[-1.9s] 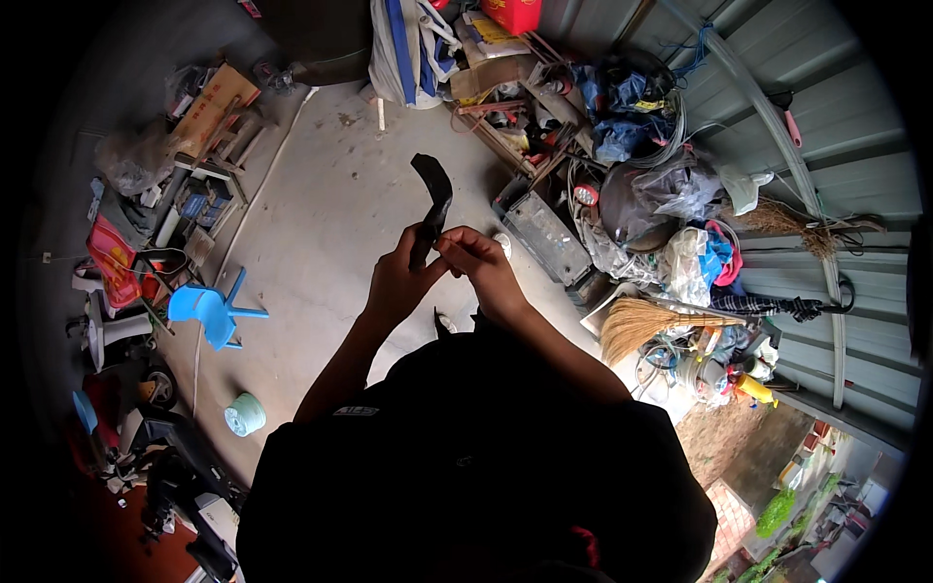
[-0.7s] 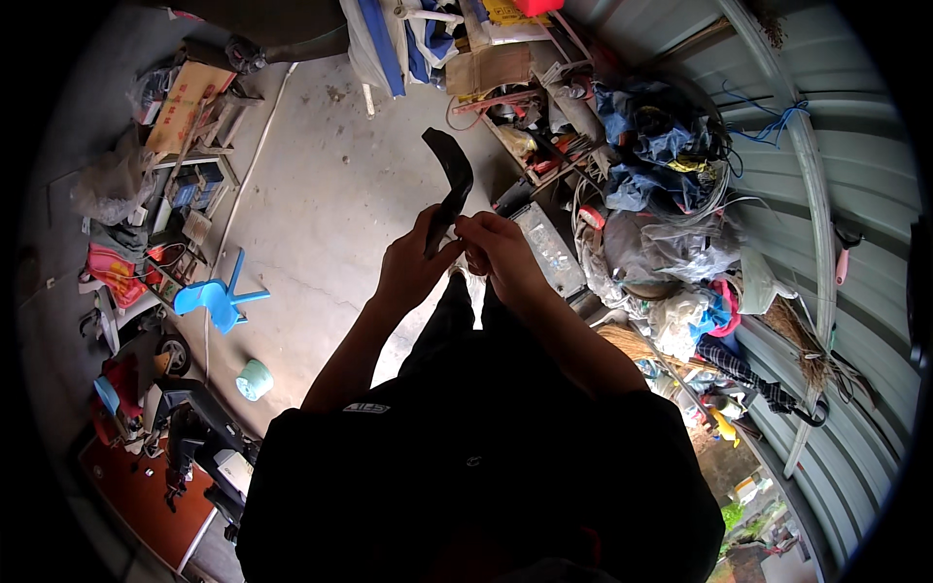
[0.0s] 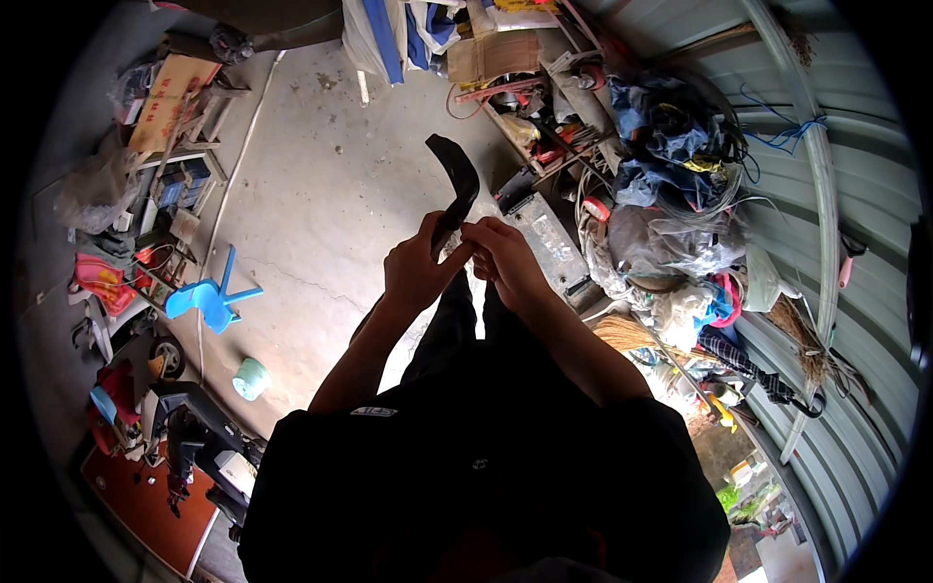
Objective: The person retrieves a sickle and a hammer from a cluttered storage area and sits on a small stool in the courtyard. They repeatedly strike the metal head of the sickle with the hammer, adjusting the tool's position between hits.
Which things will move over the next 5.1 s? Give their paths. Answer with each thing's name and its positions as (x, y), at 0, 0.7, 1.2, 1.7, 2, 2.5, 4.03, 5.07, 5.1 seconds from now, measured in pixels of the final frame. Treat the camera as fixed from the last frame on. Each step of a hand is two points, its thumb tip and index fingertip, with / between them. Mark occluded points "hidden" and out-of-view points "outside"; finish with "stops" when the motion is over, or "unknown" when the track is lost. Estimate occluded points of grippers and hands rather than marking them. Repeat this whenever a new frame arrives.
sickle with wooden handle: (445, 229) (397, 225) (388, 258) (386, 245) (370, 275) (353, 457) (278, 521) (292, 515) (293, 513)
claw hammer with reddish handle: (504, 89) (504, 89) (500, 91) (500, 126) (487, 194) (378, 250) (229, 473) (268, 478) (270, 476)
left hand: (471, 245)/(447, 223) (409, 236)/(396, 231) (399, 262)/(389, 259) (401, 252)/(389, 246) (388, 276)/(375, 275) (355, 459)/(362, 448) (275, 521)/(281, 517) (289, 517)/(290, 511) (290, 514)/(290, 509)
right hand: (468, 226)/(472, 239) (478, 134)/(475, 144) (480, 88)/(479, 91) (488, 159)/(494, 165) (494, 252)/(505, 255) (416, 266)/(436, 270) (239, 468)/(237, 463) (256, 473)/(251, 468) (258, 471)/(253, 467)

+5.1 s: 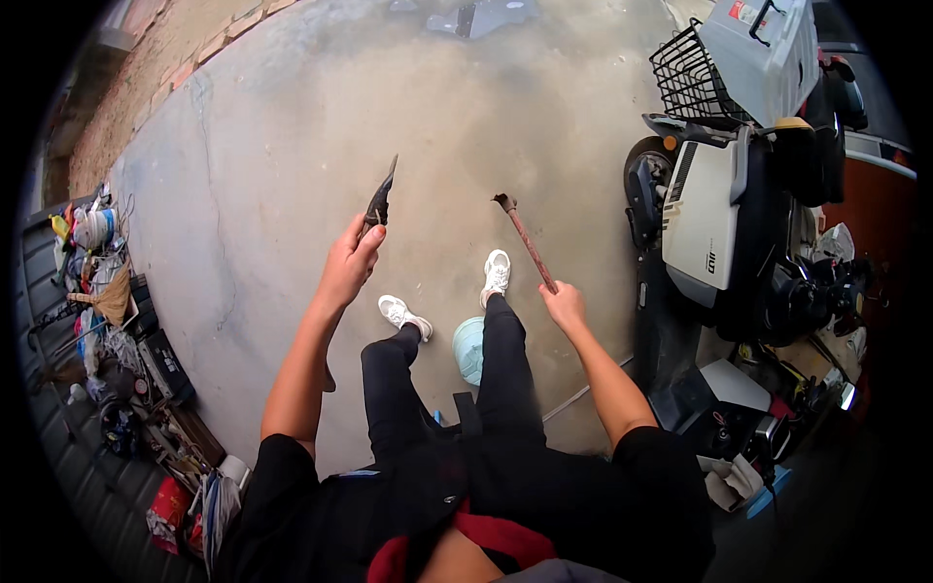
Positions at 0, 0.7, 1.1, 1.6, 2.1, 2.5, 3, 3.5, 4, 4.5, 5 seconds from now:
sickle with wooden handle: (369, 226) (417, 231) (415, 244) (439, 270) (442, 252) (443, 242) (439, 247) stops
claw hammer with reddish handle: (529, 245) (502, 201) (495, 207) (490, 218) stops
left hand: (382, 227)/(382, 235) (410, 210)/(431, 215) (404, 225)/(424, 224) (440, 251)/(447, 248) (459, 250)/(449, 241) (451, 241)/(448, 237) (443, 244)/(435, 239) (435, 247)/(435, 244) stops
right hand: (539, 289)/(549, 298) (519, 219)/(528, 218) (508, 229)/(515, 222) (451, 246)/(444, 245) (448, 242)/(445, 241) (445, 240)/(443, 238) (444, 242)/(442, 240) (452, 237)/(452, 233) (447, 253)/(445, 251) stops

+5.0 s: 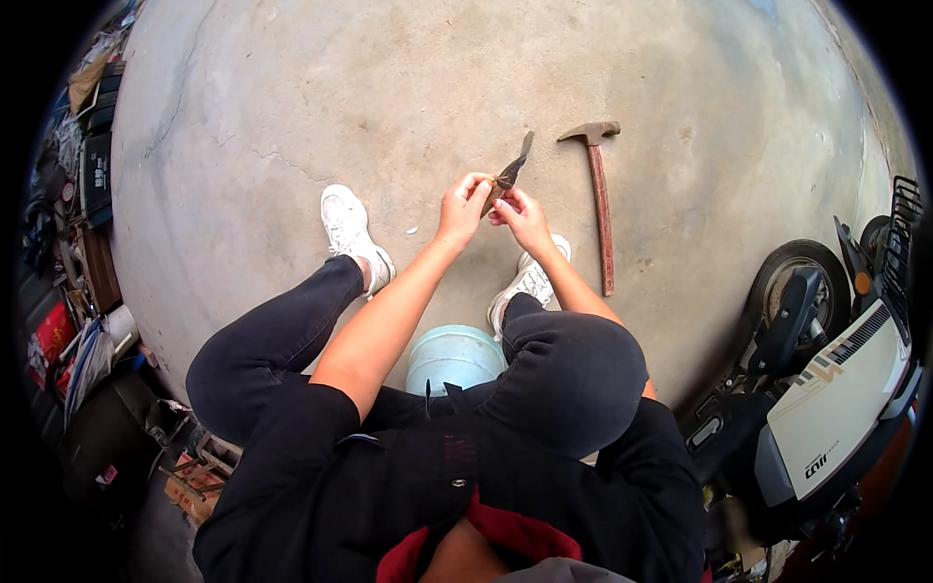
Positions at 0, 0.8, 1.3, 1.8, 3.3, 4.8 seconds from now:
sickle with wooden handle: (493, 195) (496, 187) (497, 189) (482, 175) (470, 174) (452, 196)
claw hammer with reddish handle: (601, 198) (601, 198) (601, 198) (601, 198) (606, 187) (540, 195)
left hand: (487, 181)/(494, 180) (491, 187)/(495, 194) (493, 187)/(498, 193) (481, 171)/(487, 176) (474, 157)/(483, 157) (487, 147)/(494, 148)
right hand: (496, 200)/(494, 195) (494, 199)/(491, 194) (492, 201)/(491, 194) (471, 177)/(471, 174) (603, 221)/(616, 219) (570, 245)/(586, 242)

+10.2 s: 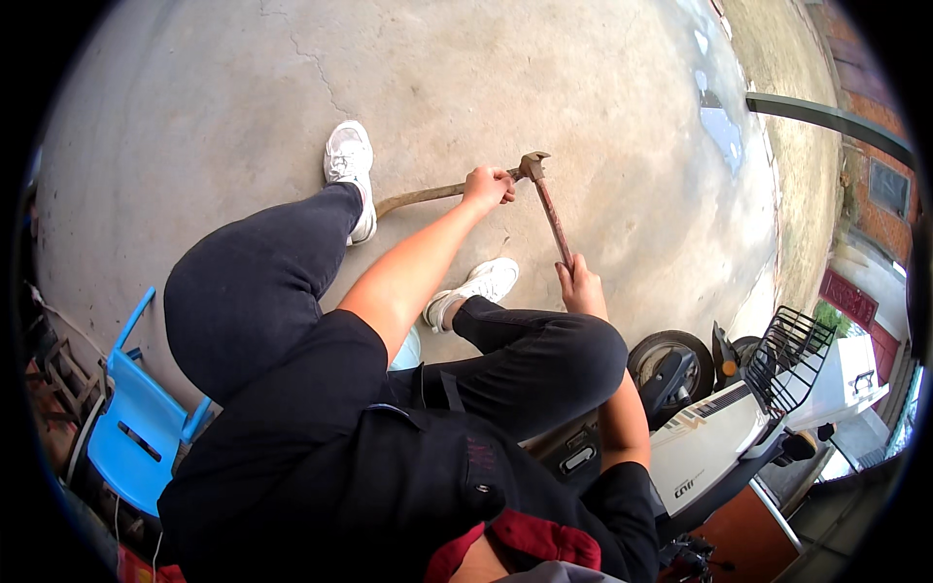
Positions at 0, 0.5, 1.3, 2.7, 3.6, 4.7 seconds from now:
claw hammer with reddish handle: (554, 219) (549, 221) (555, 215) (552, 219) (570, 237) (554, 240)
right hand: (559, 266)/(569, 268) (555, 269)/(565, 269) (559, 264)/(569, 266) (559, 267)/(569, 268) (566, 282)/(571, 283) (549, 288)/(556, 290)

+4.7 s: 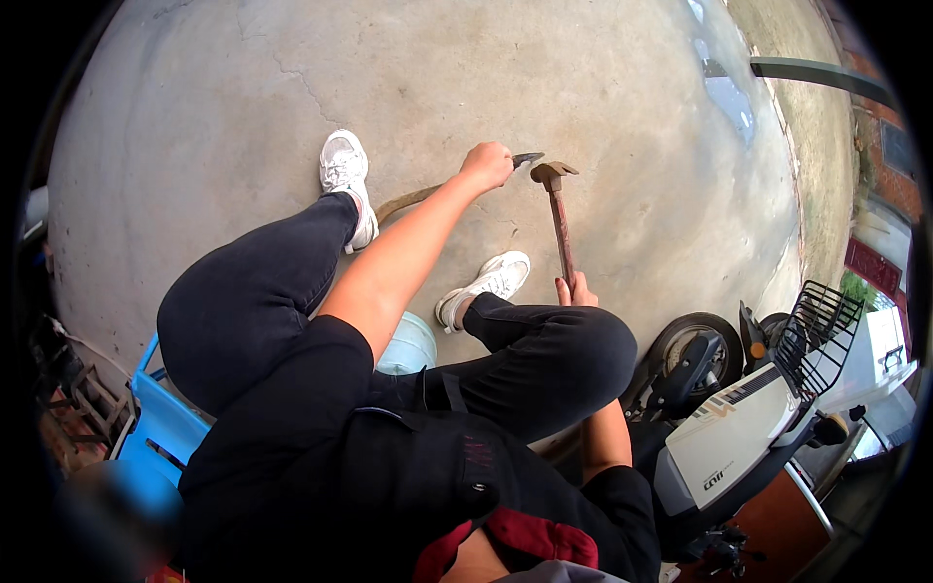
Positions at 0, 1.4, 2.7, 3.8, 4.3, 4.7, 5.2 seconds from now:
claw hammer with reddish handle: (561, 229) (548, 203) stops
right hand: (560, 280)/(567, 281) (559, 252)/(570, 252) stops

